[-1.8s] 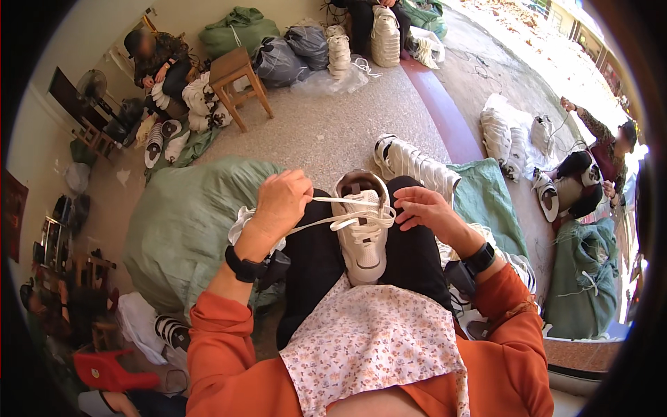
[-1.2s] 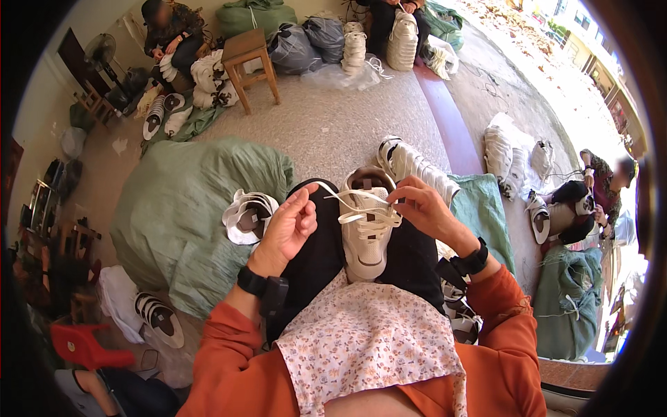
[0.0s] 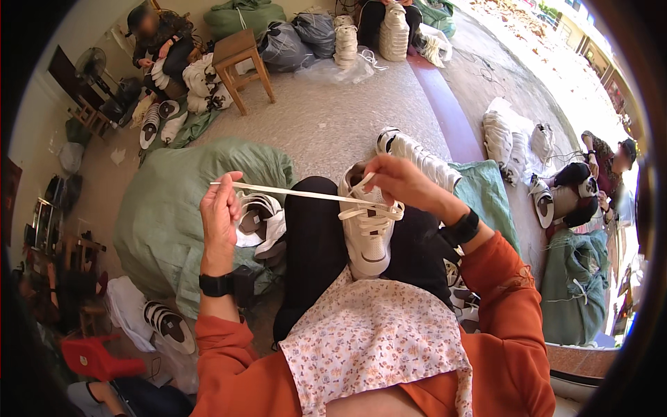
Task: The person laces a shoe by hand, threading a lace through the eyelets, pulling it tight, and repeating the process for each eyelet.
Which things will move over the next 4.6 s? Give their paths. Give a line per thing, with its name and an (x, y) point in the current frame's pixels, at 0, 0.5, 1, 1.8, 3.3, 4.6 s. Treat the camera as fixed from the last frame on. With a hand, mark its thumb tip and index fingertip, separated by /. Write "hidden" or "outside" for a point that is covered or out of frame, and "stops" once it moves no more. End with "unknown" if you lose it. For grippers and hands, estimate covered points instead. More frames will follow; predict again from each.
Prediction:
white flat shoelace: (354, 202) (354, 203) (344, 209) (363, 215) (369, 209) (358, 233)
left hand: (226, 177)/(238, 175) (234, 184)/(241, 169) (257, 171)/(270, 164) (348, 198)/(343, 201) (348, 218)/(341, 210) (327, 234)/(331, 229)
right hand: (372, 180)/(366, 179) (429, 182)/(423, 175) (368, 209)/(370, 206) (363, 203)/(358, 197) (422, 172)/(419, 162) (387, 247)/(389, 240)

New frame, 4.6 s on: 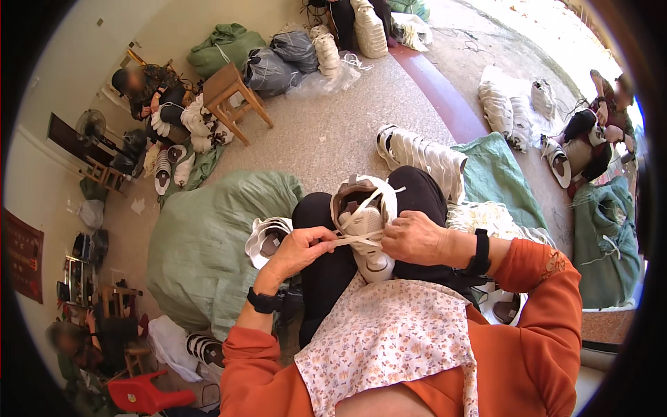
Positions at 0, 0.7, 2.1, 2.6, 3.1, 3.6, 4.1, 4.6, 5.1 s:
white sneaker upper: (367, 227) (367, 224) (460, 197) (475, 205) (374, 218) hidden hidden hidden hidden
white flat shoelace: (363, 238) (365, 225) (501, 202) (509, 208) (376, 225) hidden hidden hidden hidden
stack of white sneaker uppers: hidden hidden (381, 231) (376, 231) (290, 232) (362, 220) (361, 231) (364, 231) (358, 222)
left hand: (333, 244)/(336, 239) (325, 182)/(327, 178) (373, 184)/(362, 192) (358, 207)/(366, 181) (229, 188)/(250, 172) (351, 180)/(353, 168) (355, 194)/(356, 184) (364, 210)/(361, 183) (363, 212)/(356, 184)
right hand: (393, 246)/(394, 239) (381, 185)/(375, 179) (452, 157)/(436, 142) (474, 159)/(463, 140) (372, 184)/(375, 176) (388, 164)/(381, 170) (356, 182)/(352, 172) (361, 178)/(354, 169) (512, 236)/(511, 232)

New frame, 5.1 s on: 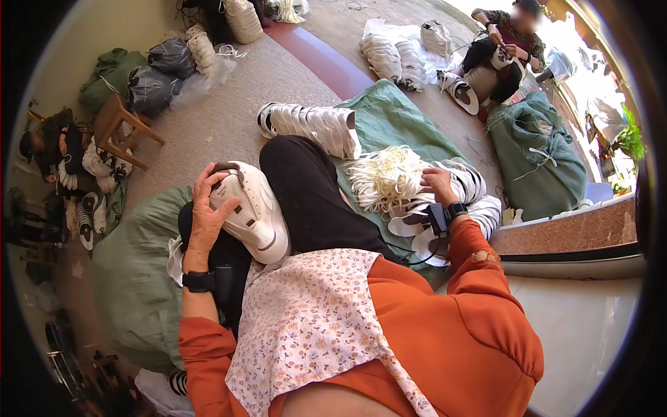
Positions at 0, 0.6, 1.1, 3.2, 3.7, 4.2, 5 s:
stack of white sneaker uppers: (250, 212) (250, 215) (254, 212) (258, 207) (258, 207) (264, 211) (253, 209)
white flat shoelace: hidden hidden (464, 86) (283, 263) (283, 259) (291, 255) (285, 256)
left hand: (241, 202)/(227, 176) (242, 202)/(226, 177) (244, 202)/(228, 175) (111, 346)/(110, 335) (198, 203)/(188, 188) (229, 167)/(223, 157) (195, 178)/(198, 166)
right hand: (423, 175)/(421, 171) (410, 174)/(410, 180) (549, 64)/(534, 48) (482, 129)/(476, 130) (308, 116)/(302, 113) (235, 157)/(236, 157) (241, 157)/(239, 151)

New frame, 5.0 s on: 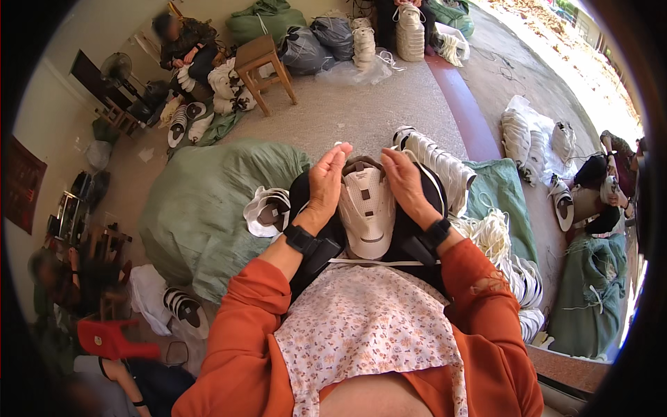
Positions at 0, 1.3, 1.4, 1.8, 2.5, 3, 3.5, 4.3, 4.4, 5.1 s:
left hand: (339, 153)/(344, 144) (363, 226)/(367, 215) (363, 226)/(367, 216) (362, 227)/(365, 218) (364, 229)/(369, 215) (363, 229)/(368, 215) (363, 229)/(368, 216) (357, 223)/(357, 214) (357, 223)/(357, 213) (352, 217)/(349, 213)
right hand: (384, 160)/(383, 154) (385, 218)/(387, 215) (385, 218)/(386, 214) (384, 217)/(385, 216) (383, 220)/(383, 218) (384, 220)/(385, 218) (384, 221)/(383, 220) (381, 218)/(382, 213) stops

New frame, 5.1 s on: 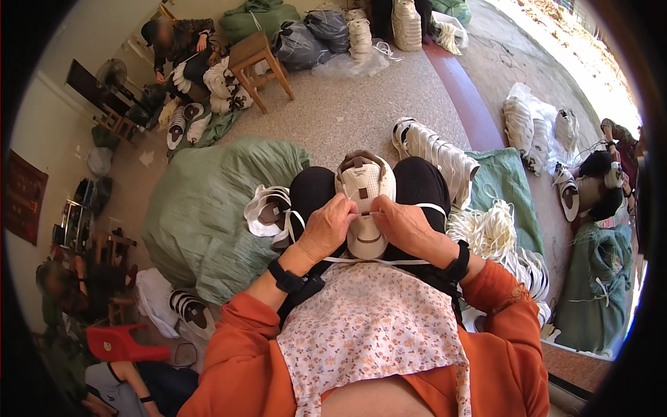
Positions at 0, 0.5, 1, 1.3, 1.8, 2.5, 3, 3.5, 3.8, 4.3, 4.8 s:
white flat shoelace: (371, 262) (367, 212) (368, 212) (369, 213) (374, 210) (371, 213) stops
left hand: (353, 215)/(350, 211) (225, 204)/(231, 204) (207, 211)/(208, 202) (164, 245)/(162, 238) (144, 259)/(144, 254) (358, 214)/(354, 213) (348, 220)/(352, 220) (352, 216)/(350, 217) (353, 220)/(349, 222) (358, 217)/(352, 218) (359, 221)/(355, 200)
right hand: (382, 218)/(381, 211) (427, 241)/(429, 239) (567, 208)/(563, 212) (573, 222)/(573, 212) (555, 227)/(553, 224) (391, 215)/(393, 217) (385, 210)/(388, 221) (389, 216)/(383, 199) (387, 219)/(383, 200) (387, 218)/(384, 200) (381, 209)/(381, 201)

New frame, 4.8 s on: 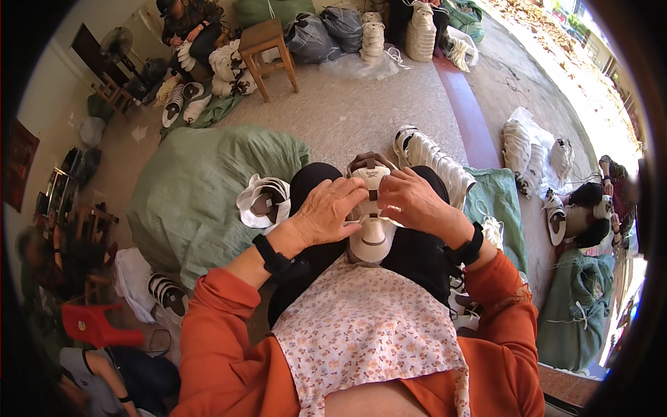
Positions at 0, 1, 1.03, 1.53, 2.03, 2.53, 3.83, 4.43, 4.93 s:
white flat shoelace: (371, 216) (384, 217) (382, 217) (383, 226) (384, 220) (362, 213) (374, 213) (388, 218) hidden
left hand: (361, 224)/(362, 202) (371, 219)/(354, 208) (372, 218)/(354, 208) (381, 217)/(387, 213) (383, 207)/(388, 206) (360, 166)/(362, 164) (381, 206)/(388, 205) (383, 228)/(384, 179) (389, 229)/(392, 179)
right hand: (385, 214)/(386, 206) (397, 150)/(397, 151) (418, 135)/(416, 136) (396, 219)/(396, 204) (396, 226)/(395, 211) (393, 223)/(394, 210) (376, 207)/(370, 201) (399, 169)/(397, 176) unknown

